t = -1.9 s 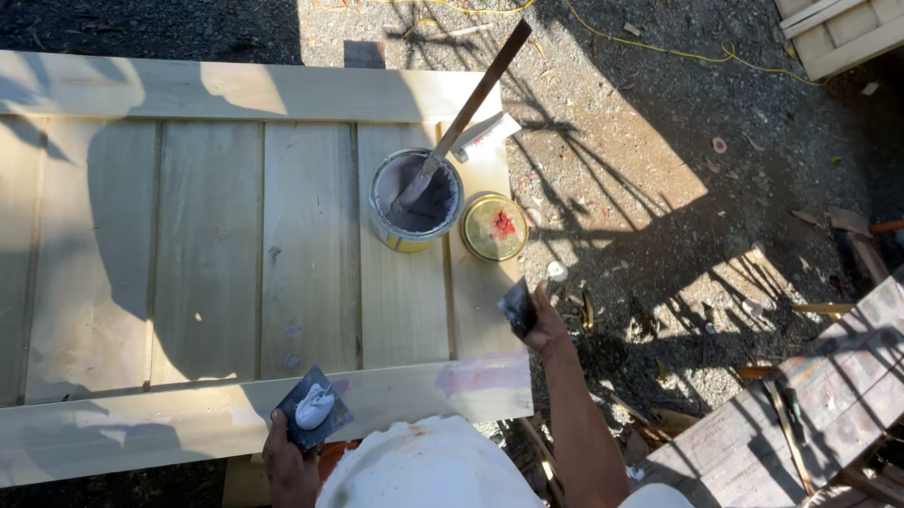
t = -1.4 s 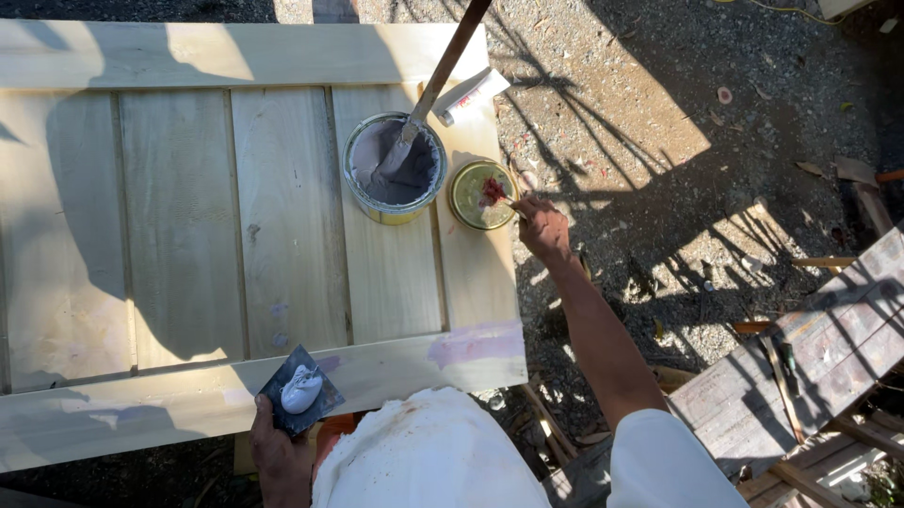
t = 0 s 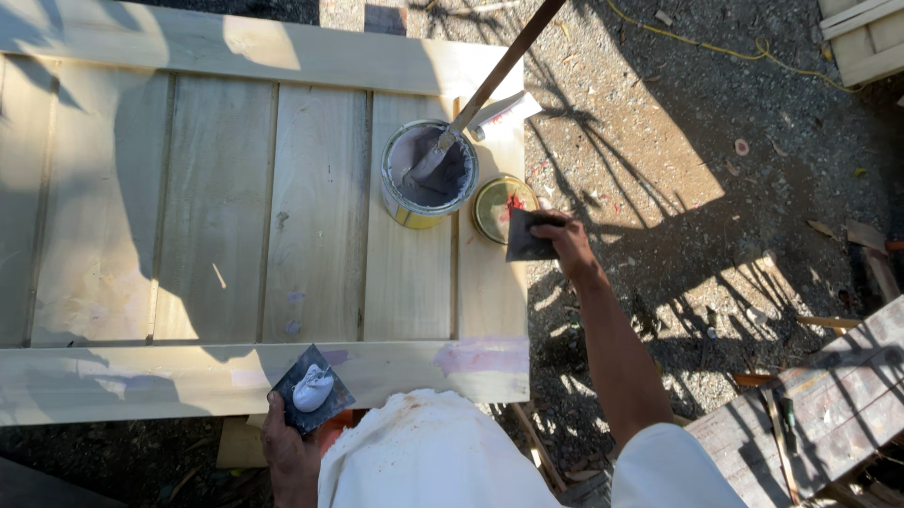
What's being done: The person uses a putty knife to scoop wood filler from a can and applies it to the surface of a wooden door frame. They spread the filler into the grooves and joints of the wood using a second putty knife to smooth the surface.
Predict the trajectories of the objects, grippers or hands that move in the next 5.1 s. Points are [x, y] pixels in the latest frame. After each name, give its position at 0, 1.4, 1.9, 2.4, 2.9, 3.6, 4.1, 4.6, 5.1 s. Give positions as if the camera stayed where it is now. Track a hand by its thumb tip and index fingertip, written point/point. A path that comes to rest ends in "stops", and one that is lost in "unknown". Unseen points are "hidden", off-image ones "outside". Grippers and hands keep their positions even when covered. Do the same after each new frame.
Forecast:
square metal putty blade with blob of filler: [311, 389] outside outside outside outside outside outside outside outside
dark square metal putty scraper: [533, 234] outside outside outside outside outside outside outside outside
left hand: [269, 398]/[298, 380] outside outside outside outside outside outside outside outside
right hand: [539, 235]/[535, 218] outside outside unknown

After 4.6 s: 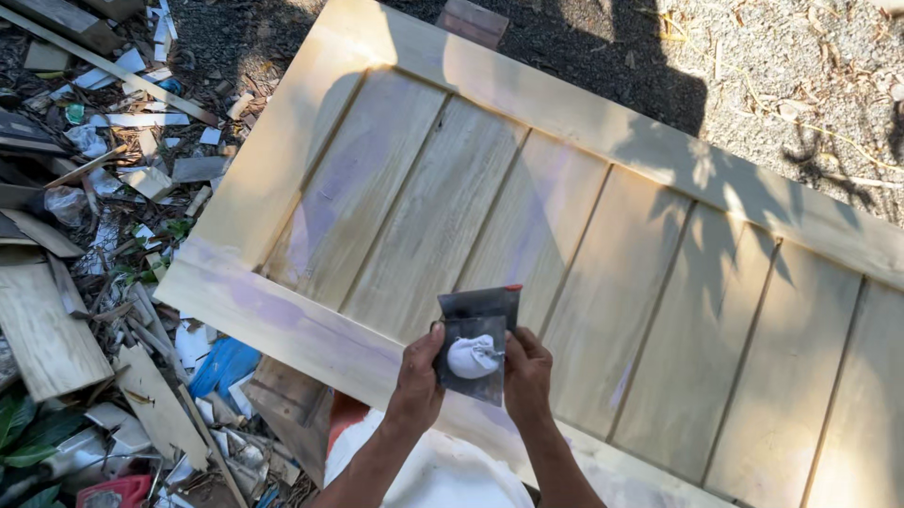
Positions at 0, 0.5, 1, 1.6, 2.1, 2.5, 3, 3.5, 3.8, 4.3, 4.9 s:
square metal putty blade with blob of filler: [472, 358] [422, 312] [404, 242] [398, 219] [398, 219] [398, 216] [397, 223] [399, 225] [399, 214] stops
dark square metal putty scraper: [480, 309] [575, 298] [479, 242] [423, 203] [419, 218] [420, 219] [424, 212] [428, 202] [425, 214] [431, 205] [429, 214]
left hand: [438, 327]/[469, 332] [392, 293]/[416, 295] [378, 232]/[395, 235] [377, 204]/[397, 208] [378, 207]/[398, 212] [376, 205]/[399, 214] [379, 210]/[402, 225] [378, 207]/[401, 215] stops
right hand: [507, 336]/[500, 339] [600, 289]/[593, 271] [480, 235]/[482, 228] [424, 228]/[408, 215] [429, 236]/[412, 223] [434, 239]/[415, 225] [429, 237]/[413, 225] [427, 226]/[413, 217] [434, 235]/[417, 223] stops

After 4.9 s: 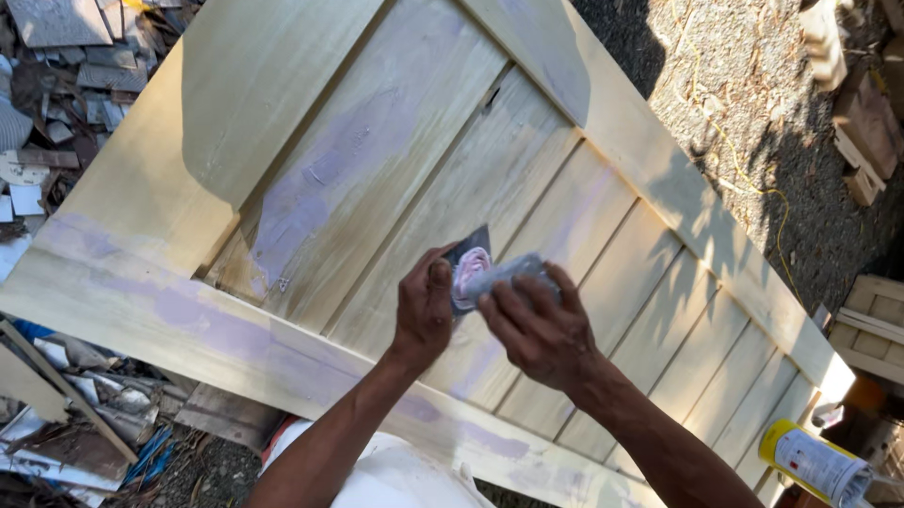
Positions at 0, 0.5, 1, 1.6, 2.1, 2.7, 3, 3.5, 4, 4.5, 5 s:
square metal putty blade with blob of filler: [469, 271] [458, 261] [470, 275] [476, 264] [519, 268] [540, 318] [524, 283] [105, 412] outside [62, 453] [59, 474]
dark square metal putty scraper: [506, 277] [509, 278] [532, 263] [529, 276] [569, 274] [636, 326] [578, 290] [346, 279] [254, 234] [297, 259] [268, 283]
left hand: [435, 262]/[458, 248] [437, 256]/[456, 242] [447, 258]/[469, 245] [446, 252]/[474, 243] [459, 224]/[508, 239] [483, 256]/[528, 288] [459, 245]/[503, 260] outside/[49, 410] outside outside outside/[2, 466]
right hand: [511, 306]/[496, 289] [506, 307]/[491, 295] [520, 301]/[504, 286] [522, 314]/[511, 299] [562, 307]/[568, 290] [637, 294]/[640, 291] [589, 317]/[591, 294] [346, 271]/[342, 261] [256, 211]/[225, 209] [289, 242]/[285, 238] [254, 269]/[261, 257]

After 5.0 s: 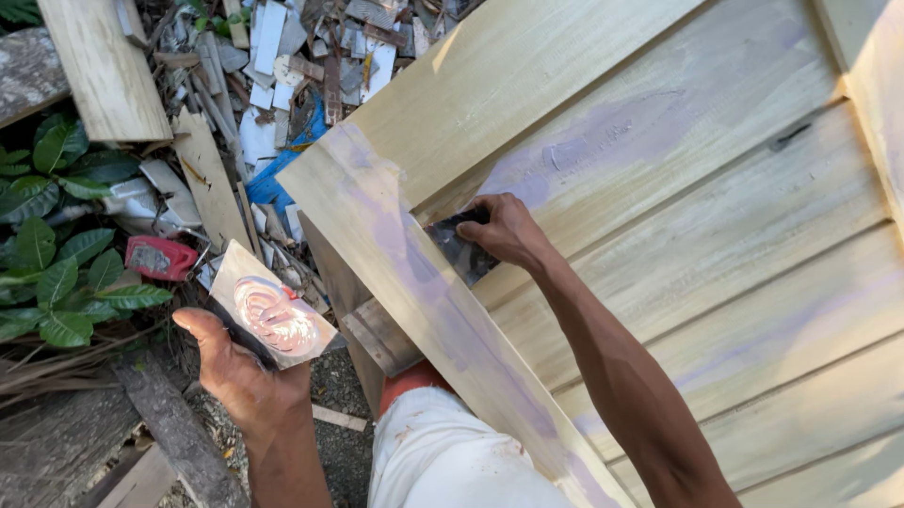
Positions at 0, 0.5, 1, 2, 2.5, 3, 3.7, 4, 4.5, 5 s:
square metal putty blade with blob of filler: [271, 308] [268, 314] [279, 288] [469, 221] [655, 257] [706, 277] [742, 304] [827, 365] [838, 442] [773, 395]
dark square metal putty scraper: [462, 246] [469, 237] [494, 189] [860, 299] [785, 377] [762, 317] [792, 452] [759, 427] [852, 439] [838, 475]
left hand: [177, 322]/[243, 278] [280, 328]/[205, 300] [293, 296]/[209, 273] [402, 185]/[463, 193] [657, 200]/[644, 244] [711, 224]/[707, 258] [703, 238]/[721, 274] [801, 328]/[806, 320] [836, 443]/[823, 399] [776, 325]/[776, 371]
right hand: [461, 228]/[468, 220] [467, 220]/[472, 214] [506, 187]/[500, 174] [894, 314]/[903, 296] [796, 418]/[789, 390] [727, 345]/[740, 323] [812, 464]/[830, 446] [781, 439]/[806, 423] [878, 462]/outside outside

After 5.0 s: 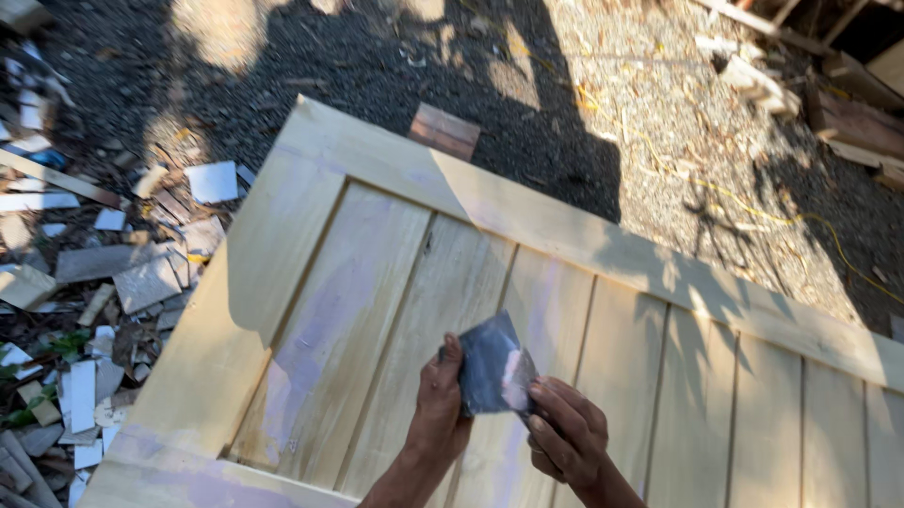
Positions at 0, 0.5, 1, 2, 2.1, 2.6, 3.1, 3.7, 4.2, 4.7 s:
square metal putty blade with blob of filler: [487, 364] [508, 366] [427, 329] [469, 371] [470, 375] [412, 362] [392, 303] [402, 292] [441, 326] [458, 331]
dark square metal putty scraper: [520, 382] [537, 362] [530, 383] [494, 400] [508, 386] [492, 363] [452, 319] [432, 303] [504, 324] [528, 352]
left hand: [445, 332]/[481, 349] [466, 325]/[495, 344] [384, 333]/[402, 349] [431, 345]/[468, 355] [428, 343]/[464, 355] [364, 346]/[395, 352] [371, 289]/[382, 306] [382, 279]/[398, 298] [416, 299]/[438, 309] [429, 302]/[458, 315]
right hand: [530, 422]/[535, 408] [568, 406]/[560, 370] [551, 386]/[545, 372] [506, 435]/[508, 426] [517, 415]/[518, 407] [510, 385]/[499, 370] [471, 350]/[444, 342] [447, 333]/[423, 322] [524, 290]/[516, 295] [521, 310]/[518, 330]

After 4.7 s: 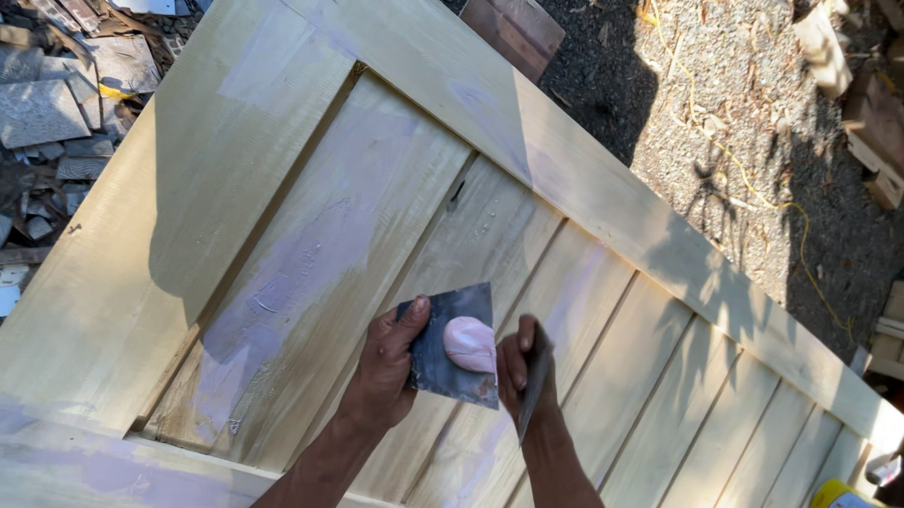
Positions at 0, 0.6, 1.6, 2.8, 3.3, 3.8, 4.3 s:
square metal putty blade with blob of filler: [453, 346] [404, 290] [398, 274] [415, 270] [415, 266] [397, 249] [317, 246]
dark square metal putty scraper: [534, 378] [534, 331] [451, 287] [456, 249] [459, 269] [456, 247] [464, 224]
left hand: [418, 298]/[453, 318] [381, 246]/[393, 280] [375, 231]/[398, 264] [384, 226]/[402, 258] [382, 236]/[412, 249] [366, 223]/[383, 237] [264, 248]/[287, 283]
right hand: [534, 322]/[523, 342] [547, 330]/[562, 302] [461, 331]/[444, 321] [479, 283]/[452, 274] [481, 302]/[464, 294] [477, 277]/[450, 273] [484, 256]/[456, 248]

